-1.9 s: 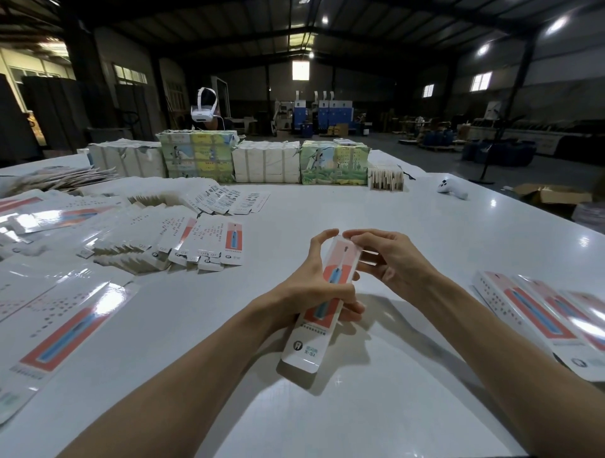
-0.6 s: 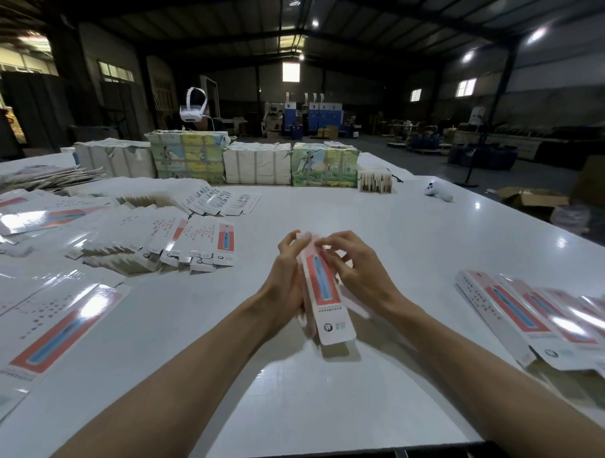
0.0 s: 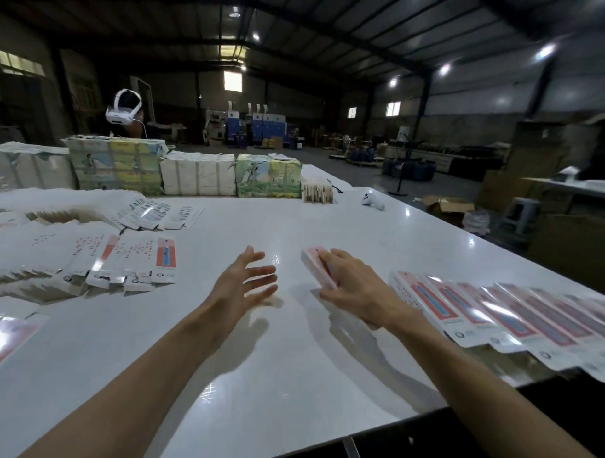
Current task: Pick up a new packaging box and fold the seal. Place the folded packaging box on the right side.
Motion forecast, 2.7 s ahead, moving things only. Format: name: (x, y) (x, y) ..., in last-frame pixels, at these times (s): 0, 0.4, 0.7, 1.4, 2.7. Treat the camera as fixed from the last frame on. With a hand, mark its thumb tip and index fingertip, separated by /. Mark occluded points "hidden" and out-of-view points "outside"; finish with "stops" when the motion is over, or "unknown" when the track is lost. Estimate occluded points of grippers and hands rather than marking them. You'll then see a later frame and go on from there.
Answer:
white and red toothbrush box: (326, 272) (401, 291) hidden hidden hidden
white and red toothbrush box: (11, 335) (11, 335) (11, 335) (11, 335) outside
left hand: (254, 248)/(268, 258) (266, 273)/(280, 271) (266, 277)/(280, 274) (154, 288)/(125, 267) outside
right hand: (315, 290)/(319, 261) (400, 302)/(400, 276) (347, 277)/(349, 259) (258, 279)/(247, 282) (255, 288)/(241, 291)

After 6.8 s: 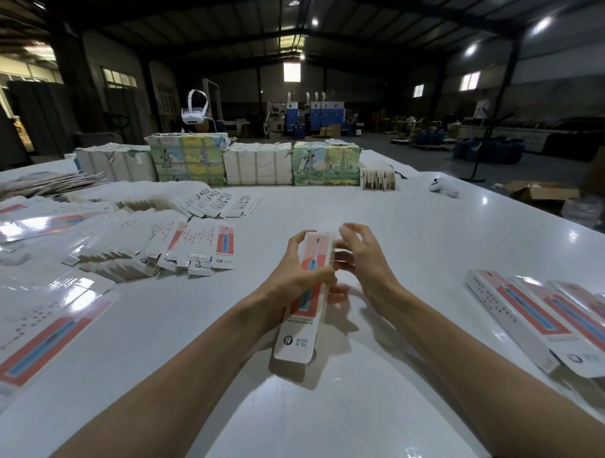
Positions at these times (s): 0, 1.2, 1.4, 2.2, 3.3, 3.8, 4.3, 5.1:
white and red toothbrush box: (308, 295) (309, 303) (308, 303) (302, 303) (396, 269) (524, 302) (515, 311) (515, 311)
white and red toothbrush box: (216, 243) (216, 243) (216, 243) (216, 243) (216, 243) (216, 243) (216, 243) (215, 230)
left hand: (338, 275)/(321, 239) (344, 293)/(329, 233) (344, 292)/(328, 235) (335, 285)/(317, 242) (305, 246)/(316, 250) (319, 270)/(335, 266) (258, 242)/(250, 241) (221, 220)/(204, 223)
right hand: (340, 228)/(336, 229) (343, 238)/(334, 239) (344, 241)/(332, 241) (328, 248)/(325, 244) (398, 285)/(401, 266) (449, 302)/(456, 274) (327, 269)/(327, 274) (319, 272)/(314, 277)

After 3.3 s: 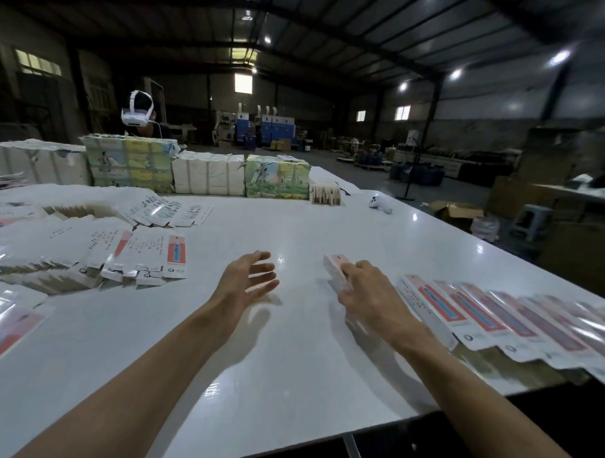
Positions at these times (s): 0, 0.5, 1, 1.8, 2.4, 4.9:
white and red toothbrush box: (340, 274) (434, 298) (429, 303) stops
white and red toothbrush box: (164, 253) (164, 253) (164, 253) (168, 239) (270, 290) (264, 300)
left hand: (260, 254)/(270, 258) (273, 277)/(288, 272) (213, 252)/(204, 250) (174, 229)/(154, 232) (276, 264)/(284, 277) (288, 288)/(275, 254)
right hand: (342, 288)/(344, 271) (382, 301)/(388, 278) (281, 276)/(280, 281) (273, 278)/(267, 283) (282, 251)/(292, 239) (282, 255)/(279, 255)

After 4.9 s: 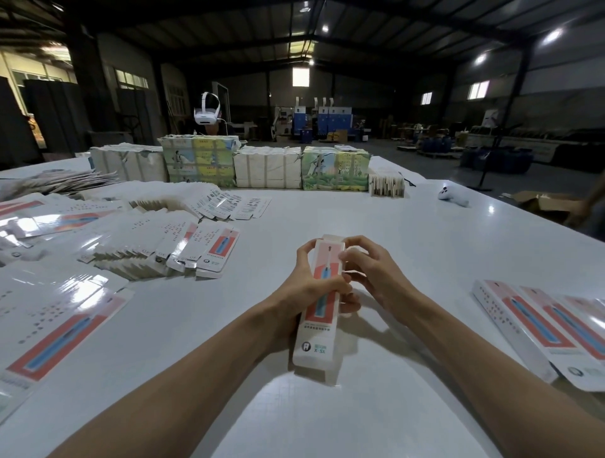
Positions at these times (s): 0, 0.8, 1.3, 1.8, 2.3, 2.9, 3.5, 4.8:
white and red toothbrush box: (320, 302) (321, 307) (322, 310) (317, 303) (327, 301) (331, 269) (480, 303) (530, 327)
left hand: (347, 291)/(333, 251) (350, 291)/(334, 247) (357, 298)/(336, 241) (348, 287)/(325, 241) (353, 274)/(322, 240) (312, 237)/(332, 255) (326, 265)/(329, 257) (223, 245)/(184, 228)
right hand: (340, 253)/(337, 252) (353, 238)/(341, 243) (354, 248)/(344, 248) (338, 249)/(336, 245) (338, 247)/(333, 240) (328, 283)/(337, 269) (488, 326)/(490, 287) (337, 278)/(339, 281)

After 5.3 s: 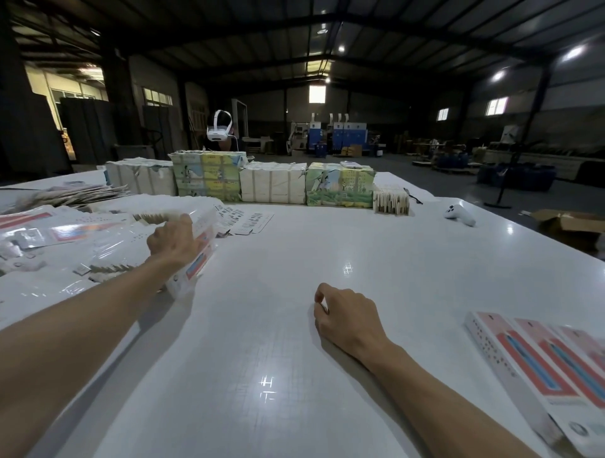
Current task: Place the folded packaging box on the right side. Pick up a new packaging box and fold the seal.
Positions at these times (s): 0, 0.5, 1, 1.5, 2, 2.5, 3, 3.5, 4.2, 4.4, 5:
white and red toothbrush box: (195, 250) (205, 232) (322, 295) (294, 317) (299, 328) (296, 323) (302, 315) (307, 326) (302, 330) stops
left hand: (205, 237)/(185, 231) (202, 216)/(196, 223) (323, 288)/(325, 288) (280, 259)/(309, 279) (292, 263)/(312, 297) (310, 263)/(331, 297) (295, 263)/(298, 254) (343, 306)/(316, 259) (341, 319)/(326, 269) stops
right hand: (323, 300)/(323, 301) (322, 299)/(320, 300) (337, 267)/(352, 255) (306, 284)/(322, 263) (317, 274)/(317, 271) (326, 265)/(321, 267) (320, 266)/(331, 252) (324, 267)/(324, 263) (347, 270)/(337, 265) (343, 258)/(334, 265) (343, 268)/(332, 267)

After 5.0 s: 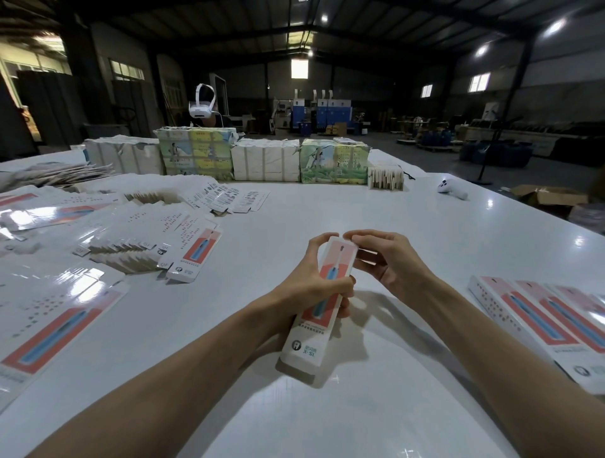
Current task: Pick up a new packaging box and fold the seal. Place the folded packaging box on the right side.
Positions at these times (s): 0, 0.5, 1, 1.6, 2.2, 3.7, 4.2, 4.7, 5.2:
white and red toothbrush box: (320, 301) (314, 296) (333, 284) (409, 271) hidden hidden hidden hidden hidden
white and red toothbrush box: (44, 330) (44, 330) (44, 330) (44, 330) (44, 330) (79, 297) (330, 296) (327, 302) (328, 302)
left hand: (356, 287)/(339, 237) (345, 277)/(322, 233) (328, 241)/(314, 231) (343, 261)/(350, 255) (345, 273)/(360, 271) (141, 246)/(129, 252) (323, 238)/(336, 265) (307, 238)/(330, 270) (321, 236)/(344, 268)
right hand: (355, 239)/(345, 239) (338, 242)/(336, 238) (333, 248)/(330, 231) (409, 285)/(416, 268) (448, 282)/(454, 265) (330, 276)/(326, 279) (334, 239)/(333, 221) (327, 248)/(327, 241) (339, 230)/(339, 251)

